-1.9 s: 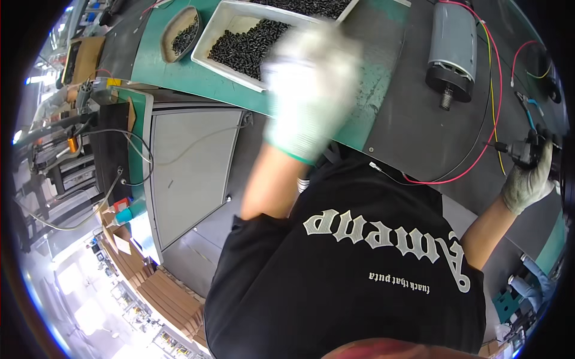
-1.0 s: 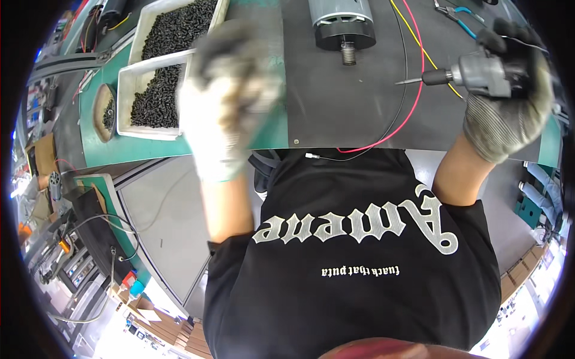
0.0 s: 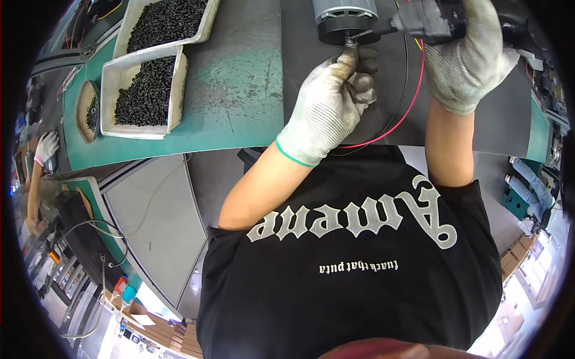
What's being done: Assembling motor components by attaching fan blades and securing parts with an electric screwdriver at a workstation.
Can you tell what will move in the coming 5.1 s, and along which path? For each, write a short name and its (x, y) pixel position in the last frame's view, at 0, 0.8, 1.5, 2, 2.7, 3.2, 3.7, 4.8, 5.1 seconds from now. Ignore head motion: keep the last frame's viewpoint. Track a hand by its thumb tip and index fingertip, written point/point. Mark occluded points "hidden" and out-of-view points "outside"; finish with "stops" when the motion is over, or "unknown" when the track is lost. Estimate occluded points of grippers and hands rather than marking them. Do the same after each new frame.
grey and black power screwdriver: (440, 20) (404, 17) (511, 43) (532, 55) stops
blue-handled circlip pliers: (459, 21) (459, 21) (459, 21) (459, 21) (475, 31) (480, 37) (495, 45) (477, 33) (477, 18)
grey motor with red and yellow wires: (346, 14) (351, 24) (338, 14) (331, 11) outside stops
left hand: (345, 47)/(363, 58) (364, 56)/(372, 66) (340, 46)/(362, 59) (321, 37)/(345, 47) (85, 109)/(81, 107) (84, 106)/(83, 106) (77, 115)/(78, 112) outside outside

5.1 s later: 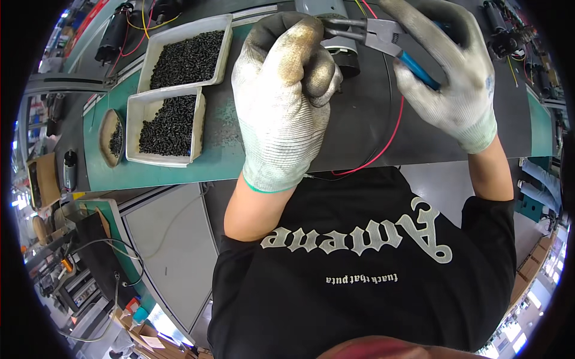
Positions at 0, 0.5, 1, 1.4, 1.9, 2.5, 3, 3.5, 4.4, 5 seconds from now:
blue-handled circlip pliers: (391, 40) (392, 41) (399, 8) outside (474, 33) (445, 17) (451, 59) (479, 77) stops
grey motor with red and yellow wires: (331, 22) (331, 22) (328, 22) (342, 39) (381, 50) (333, 62) (342, 78) (364, 73) (388, 63) (385, 54)
left hand: (299, 32)/(313, 26) (303, 28)/(321, 24) outside outside (456, 91)/outside (406, 119)/(340, 19) (336, 149)/(347, 63) (402, 164)/outside (453, 137)/outside (434, 145)/outside
right hand: (416, 68)/outside (419, 71)/outside outside (426, 19)/outside (489, 52)/outside (437, 29)/outside (448, 67)/(454, 52) (481, 97)/(463, 21) (489, 111)/(467, 28) (487, 115)/(466, 31)

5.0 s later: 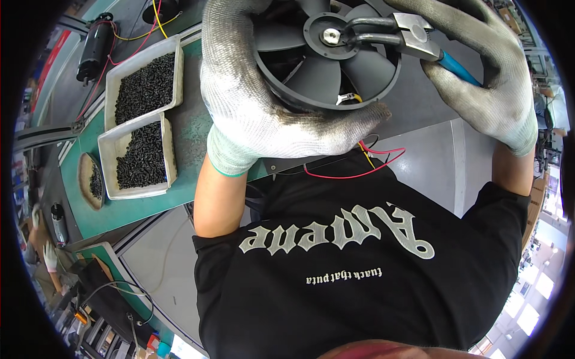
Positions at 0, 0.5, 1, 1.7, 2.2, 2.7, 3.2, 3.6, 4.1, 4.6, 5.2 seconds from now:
grey motor with red and yellow wires: (330, 43) (332, 38) (333, 38) (329, 102) (327, 10) outside outside stops
grey motor with red and green-yellow wires: (162, 9) (162, 9) (162, 9) (162, 9) (162, 9) (162, 9) outside outside outside (310, 16) (313, 33)
left hand: (389, 120)/outside (369, 118)/outside (390, 99)/outside (333, 155)/(347, 1) (347, 68)/(316, 5) (239, 161)/(230, 156) (232, 157)/(226, 152) (234, 153)/(228, 149) (207, 146)/(200, 141) (146, 77)/(137, 72) (138, 86)/(133, 74)
right hand: (439, 78)/(404, 2) (446, 76)/(410, 3) (439, 59)/outside (416, 45)/(424, 31) (333, 30)/(328, 21) outside (186, 1)/(185, 6) outside (323, 2)/(336, 24) (331, 87)/(318, 95) (450, 12)/(442, 3)

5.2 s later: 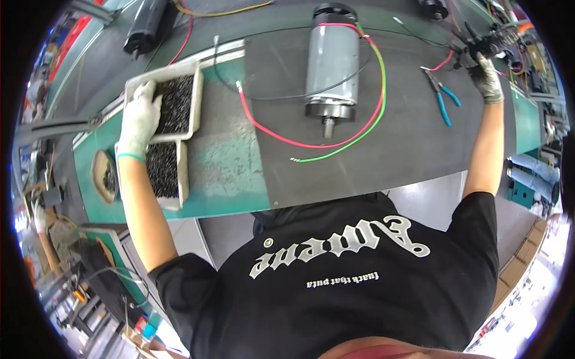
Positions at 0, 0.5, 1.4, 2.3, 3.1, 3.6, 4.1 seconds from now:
grey and black power screwdriver: (490, 45) (457, 119) (419, 123) (431, 112) (406, 130) (386, 123) (381, 123)
grey motor with red and green-yellow wires: (332, 66) (332, 66) (332, 66) (332, 66) (334, 100) (345, 101) (344, 103)
left hand: (157, 95)/(152, 82) (156, 96)/(154, 85) (145, 97)/(145, 89) (262, 138)/(291, 123) (327, 127)/(338, 134) (334, 129)/(351, 132) (338, 130)/(344, 138)
right hand: (480, 56)/(473, 44) (471, 122)/(460, 74) (472, 116)/(466, 56) (419, 107)/(413, 52) (427, 95)/(415, 59) (404, 78)/(392, 51) (407, 83)/(393, 63)

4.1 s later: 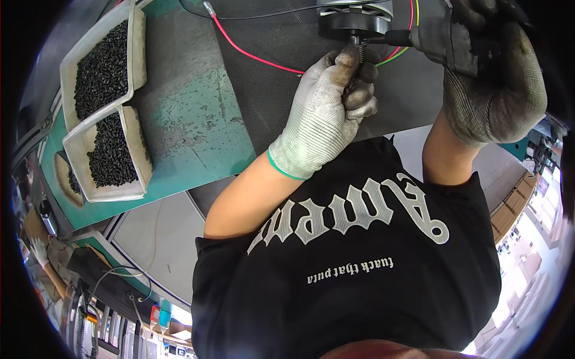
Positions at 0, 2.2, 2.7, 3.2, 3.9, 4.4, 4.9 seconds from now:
grey and black power screwdriver: (454, 43) (511, 84) (499, 84) (488, 85) (454, 53) (517, 37) hidden
grey motor with red and green-yellow wires: (354, 15) (349, 17) (349, 17) (349, 17) (354, 18) outside outside
left hand: (349, 50)/(358, 61) (237, 73)/(269, 30) (350, 68)/(378, 60) (365, 63)/(388, 100) (348, 49)/(367, 61) (356, 55)/(362, 71) (71, 183)/(67, 177)

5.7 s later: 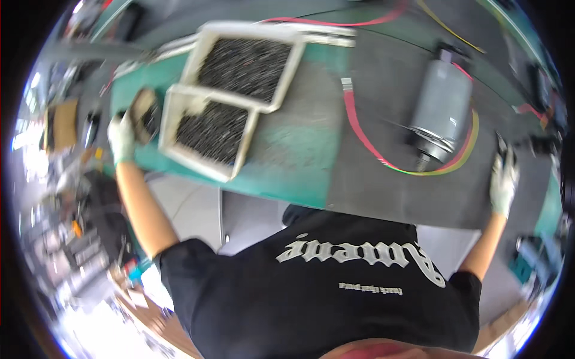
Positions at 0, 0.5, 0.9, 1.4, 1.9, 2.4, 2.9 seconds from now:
blue-handled circlip pliers: (502, 153) (521, 164) (490, 169) (496, 172) (496, 173) (520, 109) (547, 207)
grey motor with red and green-yellow wires: (441, 106) (441, 106) (441, 106) (441, 106) (441, 106) (444, 101) (474, 122)
left hand: (128, 110)/(128, 113) (126, 112)/(131, 107) (449, 123)/(457, 124) (457, 133)/(458, 122) (459, 125)/(454, 125) (465, 75)/(449, 57) (510, 153)/(504, 76)
right hand: (500, 157)/(509, 144) (513, 169)/(513, 157) (491, 170)/(502, 133) (493, 185)/(506, 134) (494, 186)/(505, 134) (508, 107)/(505, 96) (522, 216)/(525, 169)

